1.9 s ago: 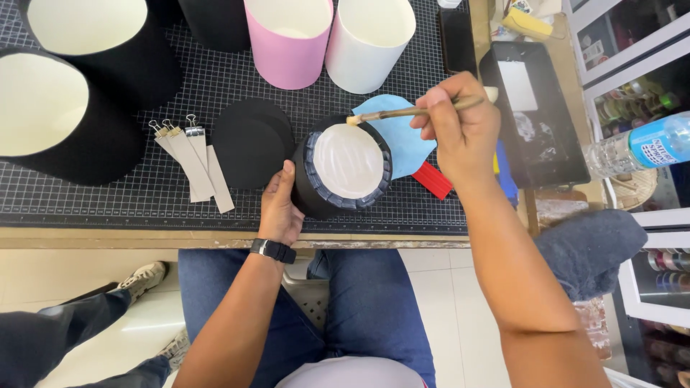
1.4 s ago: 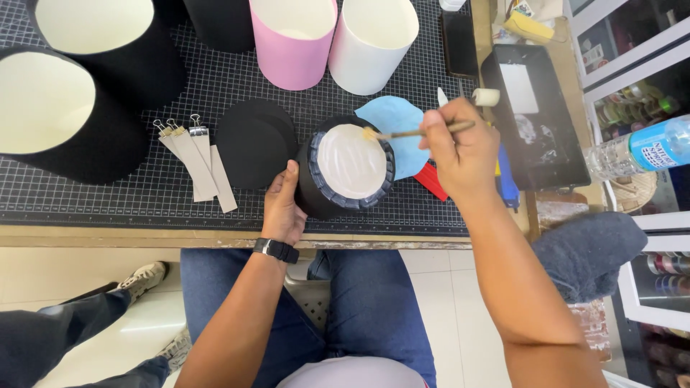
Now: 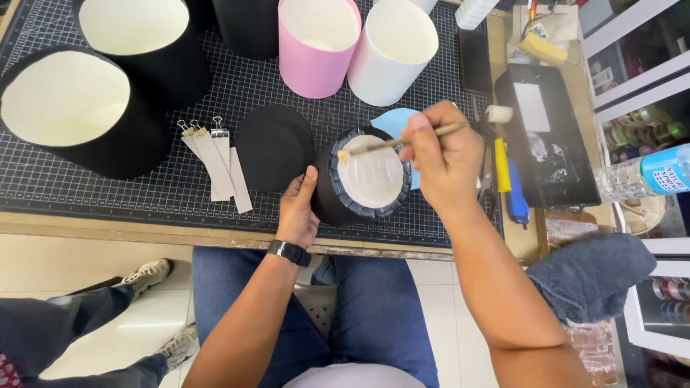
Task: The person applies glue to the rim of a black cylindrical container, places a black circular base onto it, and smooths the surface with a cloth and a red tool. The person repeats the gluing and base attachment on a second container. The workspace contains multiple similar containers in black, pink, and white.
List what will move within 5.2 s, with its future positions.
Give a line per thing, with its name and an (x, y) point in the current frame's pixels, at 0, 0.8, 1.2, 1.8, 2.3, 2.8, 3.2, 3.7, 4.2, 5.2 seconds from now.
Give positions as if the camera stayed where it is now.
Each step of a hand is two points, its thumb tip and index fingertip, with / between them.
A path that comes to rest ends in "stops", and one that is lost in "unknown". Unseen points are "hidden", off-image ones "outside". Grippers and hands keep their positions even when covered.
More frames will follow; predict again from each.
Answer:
wooden glue brush: (401, 141) (401, 128) (383, 140) (386, 165) (413, 197) (439, 183) (443, 169) (439, 160) (440, 138) (447, 140)
right hand: (420, 116)/(406, 138) (416, 100)/(406, 123) (386, 116)/(385, 144) (387, 148)/(394, 174) (413, 175)/(418, 200) (449, 155)/(444, 179) (459, 142)/(449, 162) (451, 137)/(445, 155) (458, 118)/(447, 134) (460, 111)/(454, 135)

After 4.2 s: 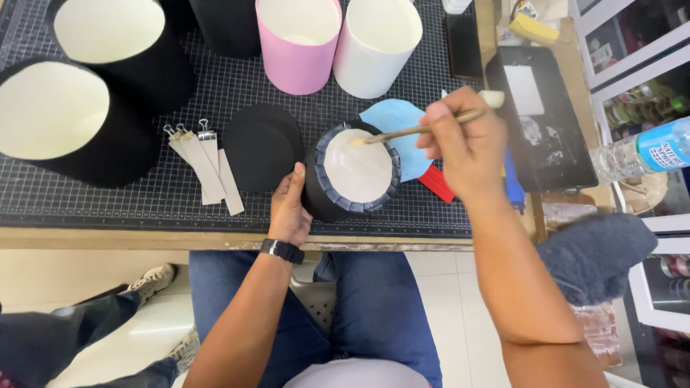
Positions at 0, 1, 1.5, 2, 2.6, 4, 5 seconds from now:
wooden glue brush: (418, 129) (426, 130) (389, 115) (392, 118) (393, 123) (442, 163) (431, 156)
right hand: (434, 107)/(425, 124) (437, 100)/(433, 124) (398, 90)/(395, 115) (404, 91)/(400, 115) (399, 101)/(394, 123) (460, 136)/(449, 158) (436, 129)/(438, 150)

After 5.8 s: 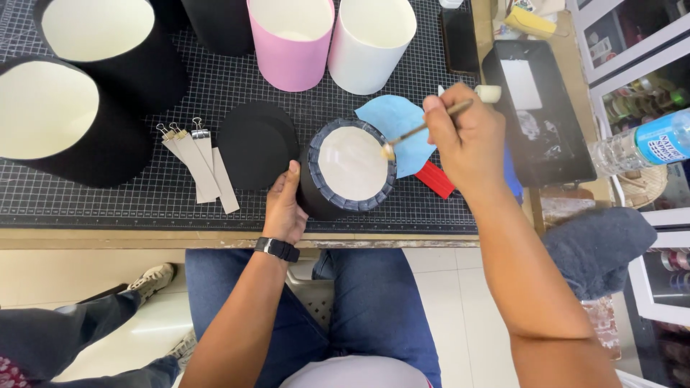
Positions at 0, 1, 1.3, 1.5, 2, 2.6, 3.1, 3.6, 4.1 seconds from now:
wooden glue brush: (427, 127) (418, 131) (433, 156) (426, 161) (390, 165) (417, 139) (417, 172) (489, 156) (588, 143)
left hand: (294, 163)/(302, 171) (294, 163)/(302, 171) (294, 163)/(302, 170) (294, 163)/(303, 171) (294, 162)/(303, 170) (297, 163)/(305, 170) (295, 164)/(303, 172) (296, 167)/(307, 166) (274, 156)/(276, 143)
right hand: (433, 98)/(431, 122) (431, 114)/(427, 135) (439, 129)/(440, 155) (431, 137)/(434, 162) (403, 146)/(398, 168) (438, 122)/(427, 139) (431, 145)/(422, 168) (527, 128)/(522, 145) (630, 170)/(626, 168)

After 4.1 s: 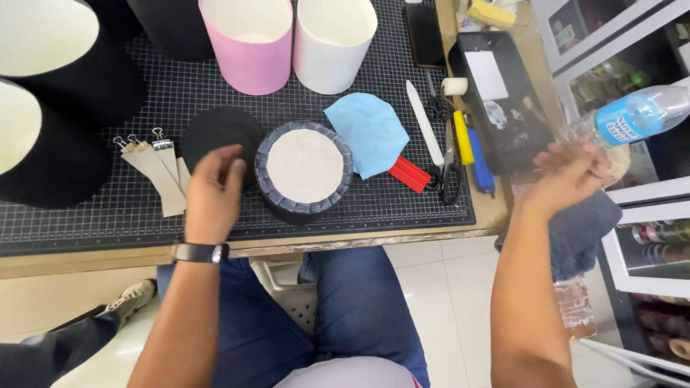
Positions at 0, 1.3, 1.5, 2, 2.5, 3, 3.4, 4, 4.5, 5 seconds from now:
wooden glue brush: (548, 129) (509, 157) stops
black circular base disc: (221, 145) (254, 135) (307, 194) (328, 147) (308, 166) stops
left hand: (239, 163)/(240, 150) (233, 168)/(247, 169) (278, 219)/(288, 215) (216, 148)/(216, 129) (278, 185)/(250, 146) (277, 183)/(250, 145) (276, 181)/(251, 144) (257, 176)/(248, 144) (245, 173)/(246, 142) (247, 176)/(244, 144)
right hand: (588, 153)/(584, 151) (354, 159)/(401, 127) (330, 181)/(339, 170) (345, 145)/(349, 144) (325, 153)/(333, 150) (320, 155)/(328, 149) stops

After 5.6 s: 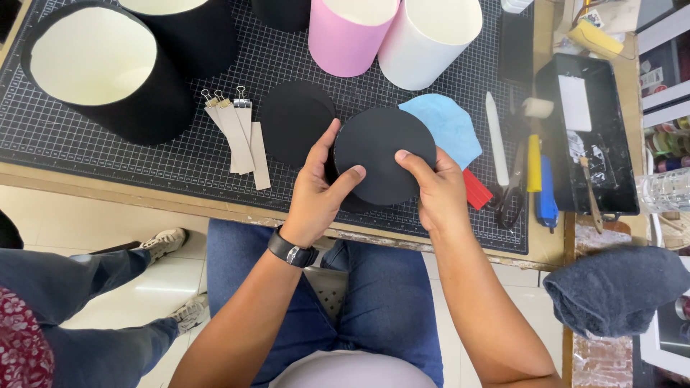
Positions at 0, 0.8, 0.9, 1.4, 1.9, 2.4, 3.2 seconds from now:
right hand: (395, 150)/(404, 145) (400, 148)/(411, 146) (405, 138)/(414, 140) (402, 135)/(404, 135) (399, 133)/(405, 133) (398, 132)/(403, 119) (393, 135)/(403, 116)

